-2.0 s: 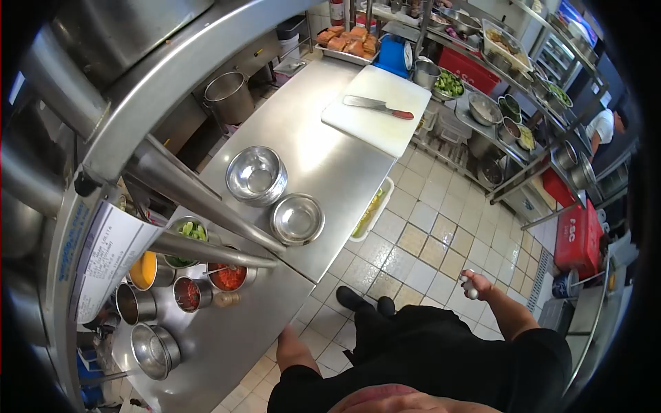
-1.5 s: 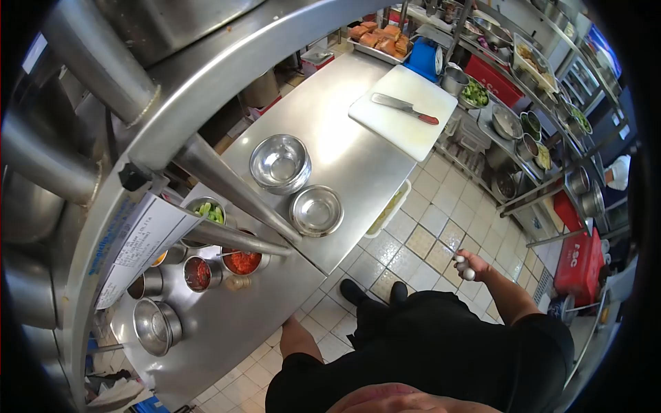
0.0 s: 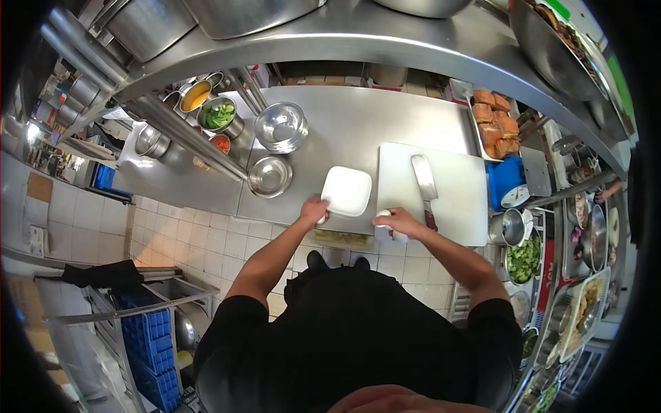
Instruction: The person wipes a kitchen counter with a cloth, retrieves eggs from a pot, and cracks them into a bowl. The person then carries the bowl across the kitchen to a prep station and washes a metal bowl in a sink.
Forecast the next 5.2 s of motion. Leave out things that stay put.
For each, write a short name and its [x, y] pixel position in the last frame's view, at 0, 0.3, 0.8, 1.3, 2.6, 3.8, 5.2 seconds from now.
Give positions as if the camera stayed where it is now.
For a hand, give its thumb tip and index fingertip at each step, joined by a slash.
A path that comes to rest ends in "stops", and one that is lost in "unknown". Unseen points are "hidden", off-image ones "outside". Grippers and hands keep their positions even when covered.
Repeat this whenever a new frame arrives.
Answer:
white square bowl: [346, 191] [354, 178] [359, 189] stops
handful of white eggs: [390, 224] [385, 226] [382, 213] [382, 205] [383, 220] [394, 218] [408, 216]
white egg: [322, 219] [332, 211] [295, 247] [318, 232] [324, 226] [368, 187] [364, 185]
left hand: [328, 202]/[329, 207] [341, 193]/[339, 202] [292, 240]/[297, 240] [325, 232]/[320, 225] [334, 229]/[332, 223] [371, 190]/[371, 186] [366, 194]/[364, 190]
right hand: [376, 222]/[379, 224] [375, 214]/[376, 217] [367, 203]/[370, 202] [368, 206]/[373, 202] [369, 219]/[375, 216] [385, 223]/[387, 221] [399, 219]/[400, 221]

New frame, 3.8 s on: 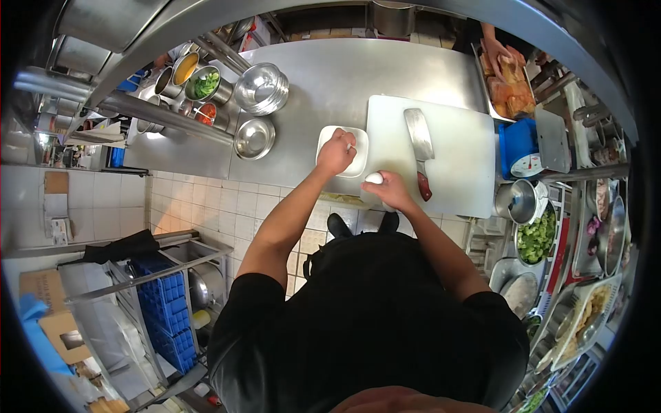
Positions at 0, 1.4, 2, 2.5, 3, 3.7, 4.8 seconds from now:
handful of white eggs: [376, 181] [392, 180] [392, 179] [393, 181] [393, 181] [393, 182] [397, 186]
white egg: [348, 146] [344, 144] [344, 146] [346, 142] [347, 143] [344, 141] [328, 131]
left hand: [351, 150]/[351, 145] [347, 153]/[347, 148] [349, 151]/[351, 147] [351, 153]/[350, 148] [350, 152]/[349, 148] [347, 153]/[347, 148] [345, 151]/[343, 133]
right hand: [364, 186]/[370, 184] [379, 182]/[383, 184] [380, 182]/[384, 183] stops

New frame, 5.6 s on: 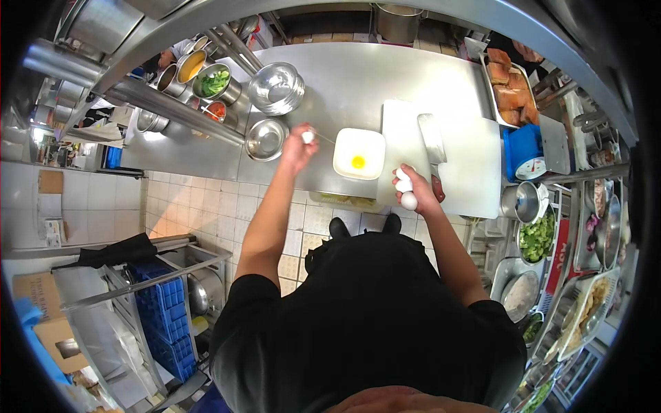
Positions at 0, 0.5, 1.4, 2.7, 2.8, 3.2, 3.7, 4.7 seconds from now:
handful of white eggs: [405, 187] [383, 186] [406, 161] [422, 166] [424, 167] [430, 170] stops
white egg: [308, 136] [273, 136] [262, 141] stops
white egg: hidden hidden [333, 195] [352, 148] [356, 144] [356, 143] [358, 143] [351, 127]
left hand: [308, 129]/[310, 123] [281, 134]/[269, 130] [341, 200]/[336, 189] [363, 154]/[363, 150] [363, 153]/[365, 149] [360, 155]/[362, 150] [362, 157]/[362, 150] [360, 144]/[362, 129]
right hand: [404, 165]/[397, 174] [390, 160]/[379, 170] [404, 150]/[401, 153] [420, 156]/[416, 160] [422, 157]/[418, 160] [430, 160]/[425, 164] stops

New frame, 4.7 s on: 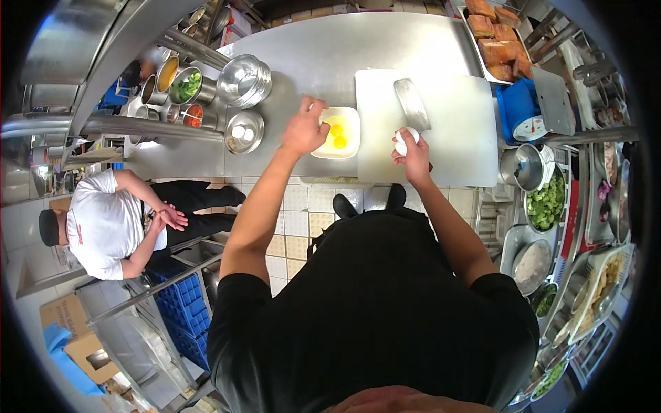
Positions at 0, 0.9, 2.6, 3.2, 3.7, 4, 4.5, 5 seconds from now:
handful of white eggs: [405, 141] [388, 156] [382, 148] [330, 186] [359, 176] [365, 174] [374, 173] [383, 172]
white egg: [313, 108] [242, 126] stops
white egg: hidden hidden hidden [322, 188] [306, 177] [306, 176] [299, 174] [324, 127]
left hand: [324, 125]/[324, 108] [292, 120]/[280, 108] [248, 216]/[248, 212] [332, 191]/[322, 171] [314, 178]/[309, 168] [314, 176]/[311, 170] [310, 173]/[307, 166] [331, 138]/[334, 132]
right hand: [404, 129]/[399, 134] [388, 142]/[383, 148] [378, 135]/[376, 142] [315, 182]/[333, 189] [345, 160]/[349, 173] [350, 158]/[355, 172] [361, 156]/[364, 169] [372, 154]/[372, 168]

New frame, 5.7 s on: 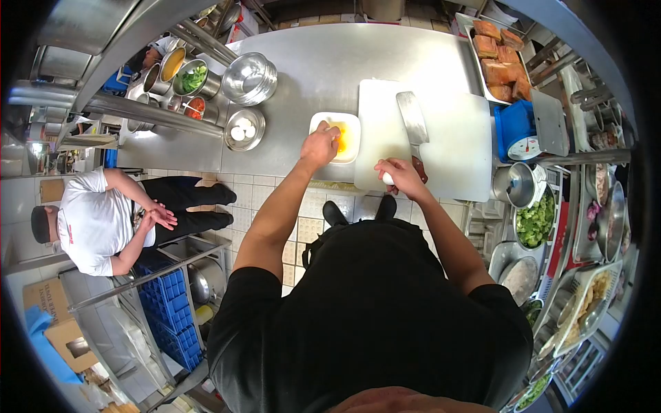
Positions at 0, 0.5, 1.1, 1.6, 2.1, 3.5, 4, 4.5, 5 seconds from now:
handful of white eggs: [388, 178] [387, 175] [387, 174] [383, 174] [378, 169] [305, 177] [301, 179] [318, 137] [328, 125]
white egg: [333, 130] [333, 130] [327, 119] [335, 128] [253, 119] hidden hidden hidden hidden
left hand: [334, 143]/[337, 136] [333, 143]/[337, 135] [331, 137]/[335, 119] [340, 141]/[342, 125] [265, 123]/[252, 113] [315, 180]/[312, 173] [311, 179]/[307, 170] [326, 147]/[327, 139] [331, 139]/[334, 129]
right hand: [381, 163]/[378, 172] [378, 164]/[376, 167] [382, 165]/[375, 164] [377, 164]/[372, 162] [371, 172]/[367, 162] [379, 154]/[380, 146] stops

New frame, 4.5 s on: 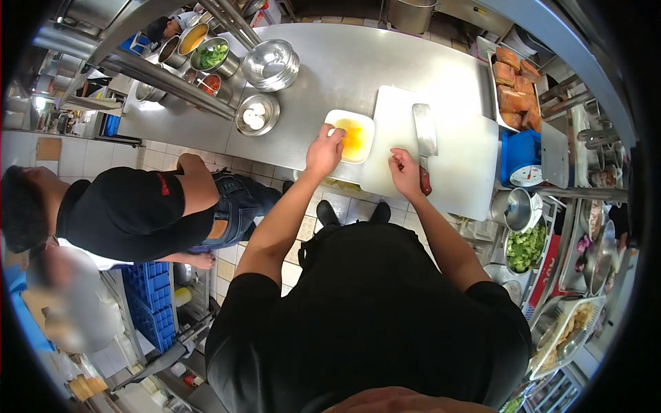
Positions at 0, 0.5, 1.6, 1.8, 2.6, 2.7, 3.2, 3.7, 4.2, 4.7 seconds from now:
small steel bowl: [257, 115] [257, 115] [257, 115] [257, 115] [257, 115] [257, 115] [258, 114] [267, 113] [263, 127] [253, 244]
handful of white eggs: [334, 133] [344, 123] [347, 123] [343, 114] [337, 126] [308, 117] hidden hidden hidden hidden
left hand: [339, 144]/[342, 136] [345, 137]/[350, 128] [346, 139]/[354, 125] [346, 135]/[356, 118] [340, 132]/[339, 118] [313, 124]/[309, 111] [231, 127]/[225, 119] [232, 139]/[232, 140] [232, 143]/[234, 147] [241, 271]/[241, 276]
right hand: [391, 160]/[392, 153] [396, 162]/[394, 151] [399, 164]/[399, 144] [399, 164]/[399, 143] [392, 154]/[396, 136] [377, 143]/[380, 129] [268, 107]/[277, 102] [273, 106]/[280, 105] [270, 126]/[274, 120] [252, 227]/[252, 223]

